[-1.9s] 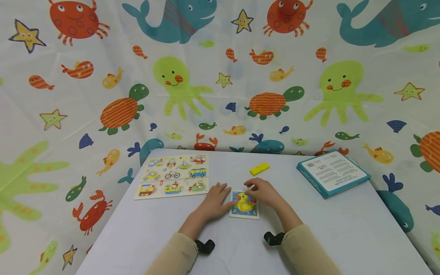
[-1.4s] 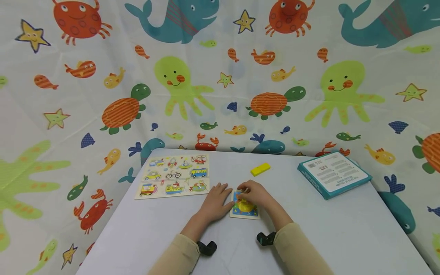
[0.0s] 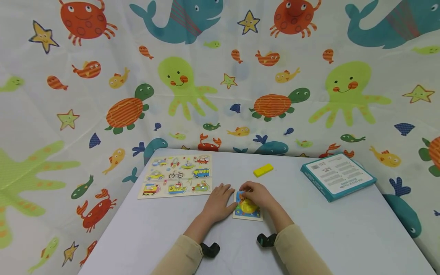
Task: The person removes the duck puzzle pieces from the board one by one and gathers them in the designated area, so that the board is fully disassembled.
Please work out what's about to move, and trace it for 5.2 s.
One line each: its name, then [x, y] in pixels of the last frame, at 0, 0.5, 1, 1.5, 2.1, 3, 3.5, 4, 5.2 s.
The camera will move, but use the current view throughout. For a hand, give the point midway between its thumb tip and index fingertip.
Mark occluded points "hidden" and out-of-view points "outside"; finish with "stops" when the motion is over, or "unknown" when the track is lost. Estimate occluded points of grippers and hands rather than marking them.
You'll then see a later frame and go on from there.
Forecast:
blue corner puzzle piece with orange beak: [240, 196] [246, 192] [262, 189] [274, 194] stops
right hand: [237, 193] [244, 188] [261, 185] [273, 191] [275, 192] [270, 187] [251, 190] [242, 195] [240, 196]

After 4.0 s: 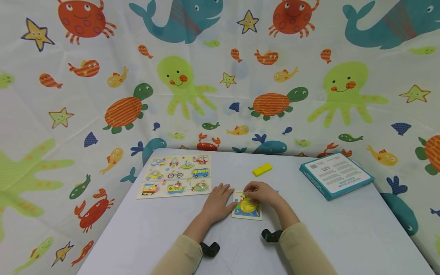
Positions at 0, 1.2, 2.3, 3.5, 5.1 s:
yellow duck head puzzle piece: [245, 197] [246, 197] [246, 196] [252, 193] [288, 195]
right hand: [241, 195] [239, 195] [242, 193] [250, 190] [285, 191]

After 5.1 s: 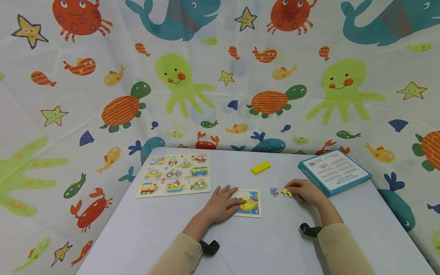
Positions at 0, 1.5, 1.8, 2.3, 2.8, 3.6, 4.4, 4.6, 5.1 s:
blue corner puzzle piece with pink patch: [254, 196] [254, 196] [254, 196] [254, 196] [253, 195] [254, 196] [253, 194] [254, 193] [266, 186]
right hand: [284, 189] [269, 184] [259, 185] [248, 191] [247, 195] [248, 194] [248, 192] [249, 192] [262, 184]

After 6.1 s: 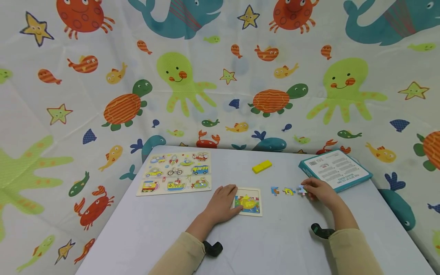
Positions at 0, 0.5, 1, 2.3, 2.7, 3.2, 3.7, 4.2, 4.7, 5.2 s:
right hand: [300, 186] [301, 188] [300, 188] [240, 193] [235, 198] [235, 199] [236, 198] [236, 197] [236, 197] [239, 193]

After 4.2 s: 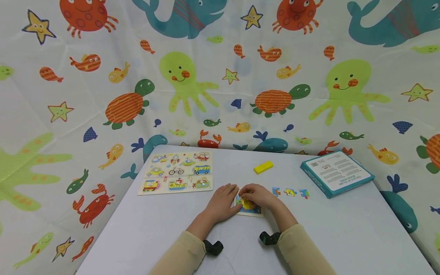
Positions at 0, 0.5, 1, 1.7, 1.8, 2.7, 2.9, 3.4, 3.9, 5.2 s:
blue and yellow edge puzzle piece: [241, 200] [240, 201] [243, 198] [263, 196] [266, 196] [279, 200] stops
right hand: [237, 197] [238, 197] [240, 194] [261, 192] [265, 192] [277, 198] [278, 199] [277, 196] [259, 193] [245, 200]

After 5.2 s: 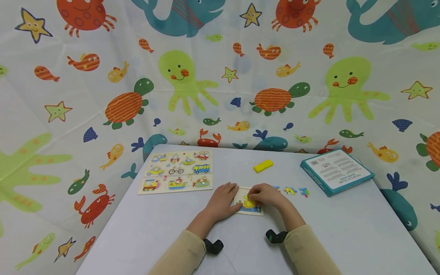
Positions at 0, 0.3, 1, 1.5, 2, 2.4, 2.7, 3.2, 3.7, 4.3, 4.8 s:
yellow duck body puzzle piece: [249, 201] [248, 200] [248, 199] [249, 199] [253, 197] [269, 193] [280, 194] [292, 198] [292, 201] stops
right hand: [245, 198] [245, 196] [245, 195] [246, 194] [250, 192] [266, 188] [278, 189] [290, 193] [290, 196] [289, 194] [275, 192]

